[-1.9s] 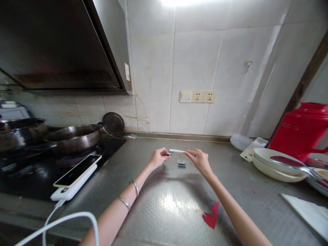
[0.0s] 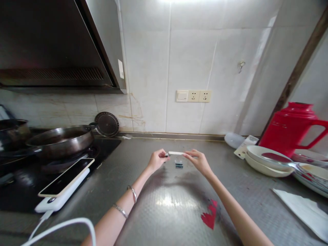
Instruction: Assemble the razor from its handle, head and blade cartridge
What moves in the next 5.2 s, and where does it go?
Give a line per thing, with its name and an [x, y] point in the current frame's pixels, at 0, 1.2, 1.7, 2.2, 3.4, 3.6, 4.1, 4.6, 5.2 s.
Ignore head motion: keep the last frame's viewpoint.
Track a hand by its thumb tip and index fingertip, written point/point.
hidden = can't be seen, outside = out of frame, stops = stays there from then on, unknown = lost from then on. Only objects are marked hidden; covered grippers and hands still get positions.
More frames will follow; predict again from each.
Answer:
white toothbrush: [180, 154] [180, 154] [180, 154] [182, 152] [178, 158] [178, 158] [182, 159] [181, 158] [174, 164]
left hand: [170, 159]/[166, 158] [171, 159]/[165, 158] [172, 160]/[166, 158] [172, 161]/[167, 159] [166, 154]/[168, 158] [166, 154]/[166, 158] [166, 155]/[166, 158] [167, 155]/[167, 159] [169, 156]/[169, 157]
right hand: [184, 155]/[183, 155] [185, 156]/[183, 155] [184, 155]/[182, 154] [185, 154]/[183, 154] [179, 164]/[177, 157] [179, 164]/[177, 156] [183, 166]/[181, 157] [182, 166]/[179, 158] [175, 169]/[175, 161]

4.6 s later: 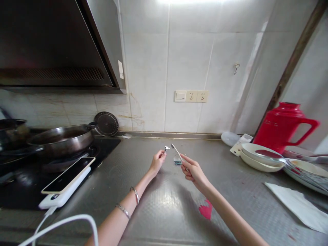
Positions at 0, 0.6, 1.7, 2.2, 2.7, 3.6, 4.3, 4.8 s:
white toothbrush: [179, 155] [173, 160] [175, 160] [175, 161] [175, 162] [175, 163] [184, 145] [181, 153]
right hand: [180, 162]/[178, 155] [175, 165]/[174, 158] [173, 165]/[174, 157] [174, 166]/[175, 158] [174, 169]/[175, 160] [174, 168]/[175, 160] [188, 145]/[187, 155] [186, 152]/[185, 164]

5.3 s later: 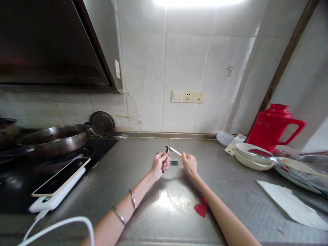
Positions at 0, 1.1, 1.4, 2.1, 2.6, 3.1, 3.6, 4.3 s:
left hand: [169, 154]/[170, 156] [168, 153]/[166, 157] [167, 155]/[164, 161] [166, 155]/[163, 161] [167, 157]/[165, 162] stops

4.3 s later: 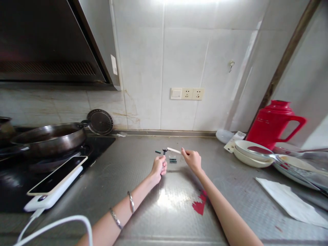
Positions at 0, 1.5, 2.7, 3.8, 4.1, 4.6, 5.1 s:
razor handle: [164, 157] [162, 153] [159, 150] [158, 150] [157, 152] [159, 149] [160, 150]
white toothbrush: [178, 152] [180, 151] [167, 148] [163, 159] [160, 160] [168, 154] [165, 162]
right hand: [182, 149]/[185, 159] [183, 147]/[190, 157] [167, 153]/[165, 157] [161, 163]/[160, 167] [160, 162]/[160, 167] [165, 161]/[164, 165] [165, 165]/[163, 169]

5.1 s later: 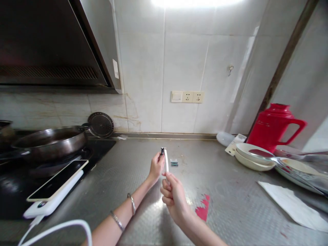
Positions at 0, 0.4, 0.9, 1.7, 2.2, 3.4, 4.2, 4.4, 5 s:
white toothbrush: [167, 166] [170, 166] [179, 155] [169, 172] stops
dark razor head cartridge: [174, 163] [174, 163] [174, 163] [174, 163] [174, 163] [173, 163] [172, 157] [170, 155] [168, 151]
right hand: [167, 169]/[166, 173] [171, 171]/[167, 175] [180, 157]/[178, 161] [168, 169]/[170, 170] [167, 167]/[171, 170] [175, 162]/[174, 163] [175, 158]/[173, 159] [173, 154]/[170, 155] [172, 151]/[170, 150]

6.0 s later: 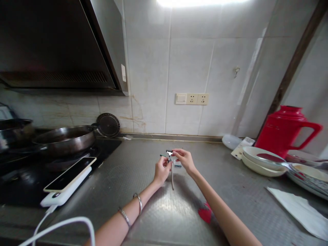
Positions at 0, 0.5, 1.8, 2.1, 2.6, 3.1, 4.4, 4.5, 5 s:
razor handle: [169, 159] [169, 159] [170, 160] [170, 159] [170, 159] [169, 159] [166, 159] [167, 159] [169, 168]
dark razor head cartridge: [169, 151] [170, 151] [170, 152] [170, 151] [170, 150] [170, 151] [165, 147] [165, 147] [166, 161]
left hand: [173, 161]/[170, 162] [173, 161]/[171, 162] [173, 162]/[171, 163] [173, 162]/[171, 163] [173, 161]/[171, 163] [173, 161]/[171, 162] [166, 154]/[170, 155] [166, 154]/[170, 155] [158, 153]/[162, 155]
right hand: [173, 152]/[171, 151] [174, 152]/[172, 152] [174, 153]/[173, 152] [174, 153]/[172, 152] [174, 152]/[173, 152] [173, 153]/[173, 153] [164, 164]/[168, 172] [165, 164]/[170, 171] [169, 167]/[171, 173]

